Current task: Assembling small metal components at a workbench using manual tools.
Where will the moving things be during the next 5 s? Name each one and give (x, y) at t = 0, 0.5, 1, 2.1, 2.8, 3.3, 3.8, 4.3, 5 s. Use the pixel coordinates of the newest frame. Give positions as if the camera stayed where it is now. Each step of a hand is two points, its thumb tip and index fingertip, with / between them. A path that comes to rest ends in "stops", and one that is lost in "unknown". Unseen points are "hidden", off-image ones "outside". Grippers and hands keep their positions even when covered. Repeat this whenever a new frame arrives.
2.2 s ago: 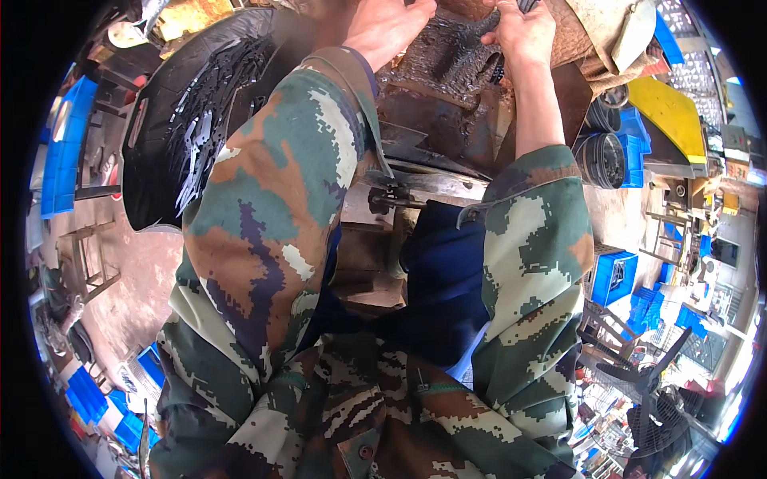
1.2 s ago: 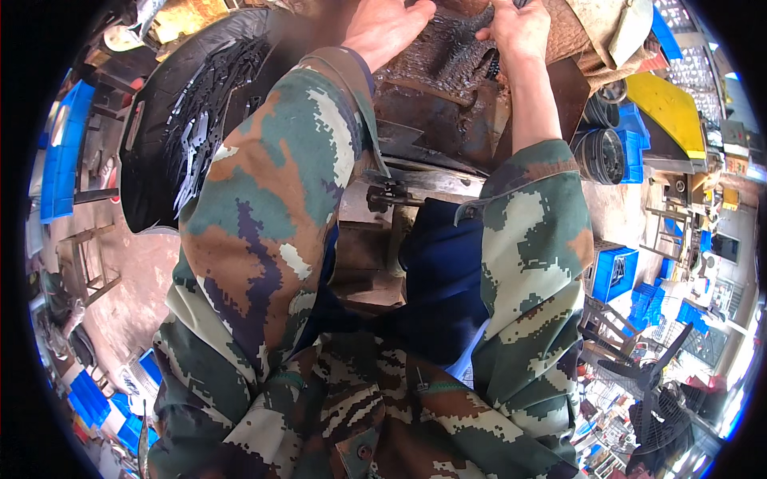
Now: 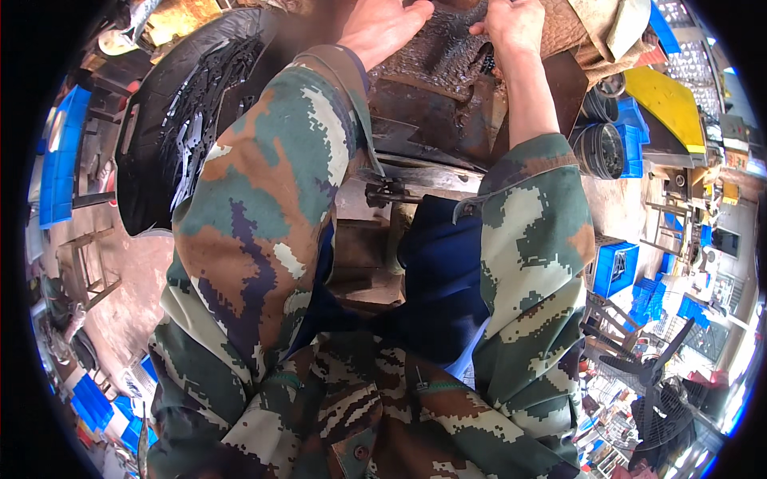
left hand: (426, 7)/(415, 7) (425, 7)/(414, 10) (425, 7)/(415, 9) (435, 14)/(425, 14) (434, 13)/(423, 7) (435, 14)/(426, 11) (437, 17)/(428, 16) (441, 16)/(431, 18) (433, 12)/(421, 12)

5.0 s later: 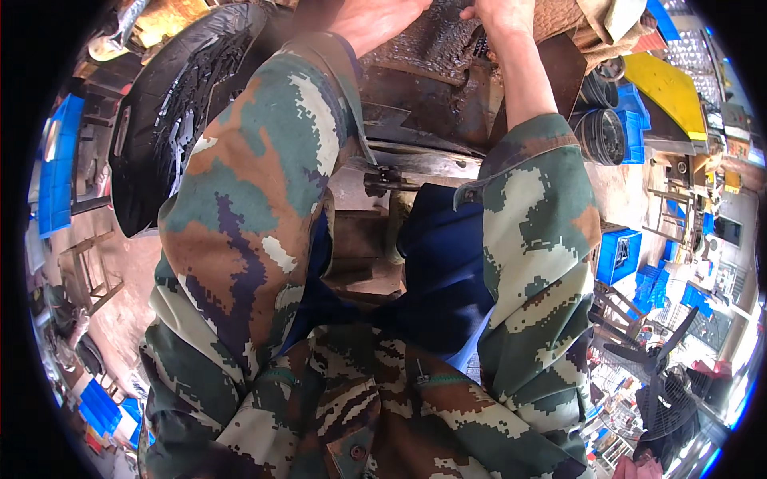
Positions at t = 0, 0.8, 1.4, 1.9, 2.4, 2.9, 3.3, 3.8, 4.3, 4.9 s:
hinged clamp plate with steel lever handle: (449, 28) (424, 92) (432, 123) (432, 123) (432, 123) (432, 123) (432, 123) (432, 123) (448, 95) (473, 23)
large bundle of dark metal blanks: (481, 43) (464, 117) (518, 109) (507, 76) (508, 77) (525, 95) (521, 103) (468, 158) (488, 140) (518, 34)
flat metal scissor blank: hidden hidden hidden (460, 30) (489, 32) (509, 48) (528, 71) hidden hidden hidden
flat metal scissor blank: hidden outside (399, 42) (455, 6) (451, 5) (417, 52) (419, 56) outside stops
left hand: outside outside/(401, 5) (390, 50)/(381, 52) (462, 21)/(463, 35) (454, 15)/(454, 34) (399, 54)/(406, 53) (398, 50)/(404, 45) (386, 28)/(376, 28) (426, 3)/(409, 9) outside
right hand: outside (432, 128)/(437, 101) (475, 107)/(480, 99) (505, 24)/(498, 23) (511, 21)/(504, 22) (549, 45)/(536, 47) (555, 55)/(544, 60) (449, 160)/(443, 138) (463, 133)/(464, 112) outside

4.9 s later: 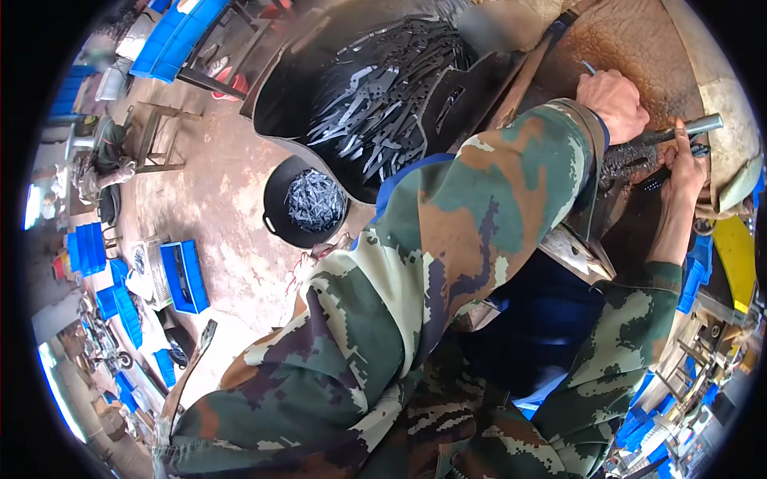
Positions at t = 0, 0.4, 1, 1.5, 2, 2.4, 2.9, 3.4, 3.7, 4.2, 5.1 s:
hinged clamp plate with steel lever handle: (641, 146) (635, 143) (637, 136) (635, 134) (633, 130) (636, 135) (638, 134) (638, 135) (639, 134) (636, 133) (631, 133)
large bundle of dark metal blanks: (666, 174) (659, 169) (657, 164) (656, 162) (654, 158) stops
small bunch of dark metal blanks: hidden hidden hidden (358, 74) (325, 64) (335, 87) (330, 54) (366, 44) (391, 42) (363, 54) (365, 104)
left hand: (636, 113)/(629, 109) (647, 99)/(641, 97) (363, 91)/(359, 84) (358, 104)/(352, 89) (320, 78)/(318, 73) (338, 98)/(331, 86) (335, 63)/(340, 60) (380, 45)/(391, 64) (410, 44)/(420, 56) (373, 69)/(383, 71) (363, 107)/(369, 108)
right hand: (674, 120)/(669, 121) (672, 115)/(666, 116) (669, 112)/(664, 112) (669, 110)/(663, 110) (670, 109)/(664, 106) (671, 113)/(665, 108) (670, 110)/(663, 107) (670, 109)/(660, 106) (666, 108)/(658, 109) (669, 107)/(660, 103) (669, 110)/(662, 103)

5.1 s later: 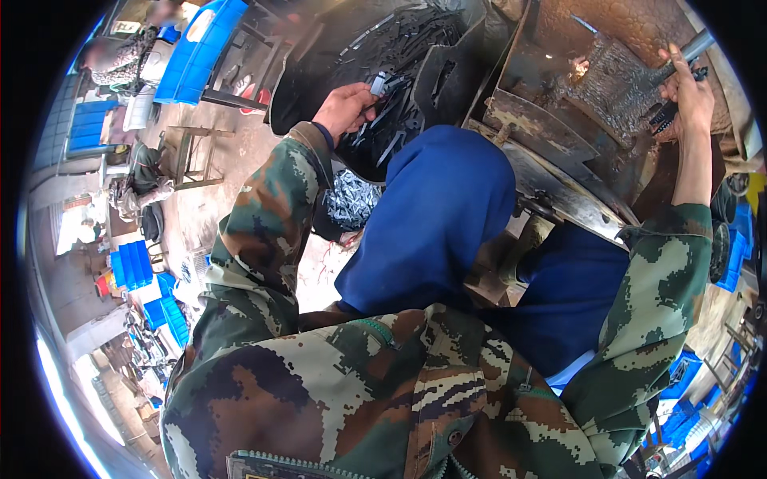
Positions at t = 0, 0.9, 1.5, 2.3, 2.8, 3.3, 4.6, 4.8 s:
hinged clamp plate with steel lever handle: (644, 84) (642, 81) (644, 79) (642, 82) (642, 83) (643, 79) (601, 168) (601, 168)
large bundle of dark metal blanks: (669, 110) (667, 108) (662, 101) (664, 104) (662, 108) (660, 106) (680, 195) (672, 182)
flat metal scissor blank: (585, 25) (585, 25) (585, 25) (585, 25) (585, 25) (585, 25) (585, 25) (657, 93)
small bunch of dark metal blanks: (375, 93) (376, 117) (404, 33) (622, 30) (600, 9) (610, 6) (605, 60) (640, 66)
left hand: (374, 96)/(380, 97) (379, 122)/(391, 110) (416, 26)/(416, 16) (619, 36)/(624, 42) (615, 17)/(613, 24) (623, 26)/(622, 35) (603, 73)/(598, 75) (645, 92)/(641, 99)
right hand: (673, 51)/(666, 47) (673, 52)/(665, 45) (665, 42)/(662, 54) (665, 43)/(662, 51) (667, 45)/(664, 53) (666, 46)/(663, 53) (698, 144)/(692, 143) (699, 131)/(691, 126)

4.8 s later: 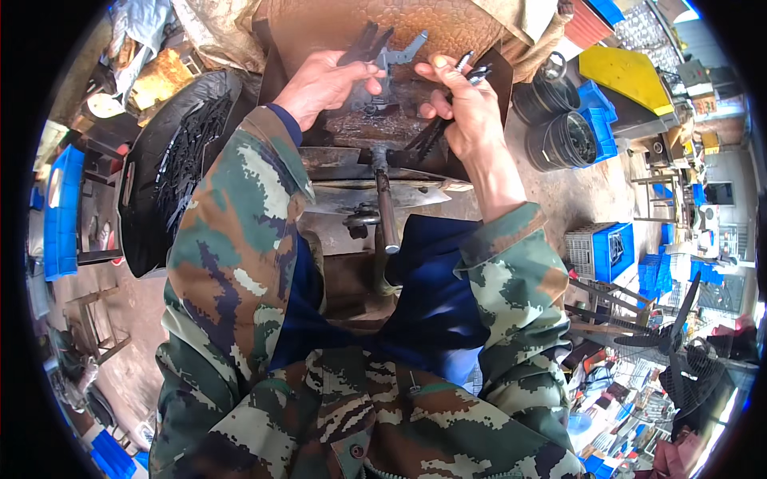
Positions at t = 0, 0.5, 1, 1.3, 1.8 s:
large bundle of dark metal blanks: (439, 122) (431, 122) (464, 128) (453, 127) (459, 139)
flat metal scissor blank: (398, 57) (405, 78) (455, 96) hidden hidden
small bunch of dark metal blanks: (360, 50) (340, 53) (353, 93) (359, 94) (351, 92)
left hand: (372, 69)/(377, 76) (335, 61)/(350, 68) (341, 106)/(348, 102) (344, 104)/(353, 96) (335, 104)/(343, 94)
right hand: (438, 60)/(433, 62) (424, 62)/(417, 69) (483, 72)/(465, 79) (474, 71)/(460, 78) (472, 78)/(465, 84)

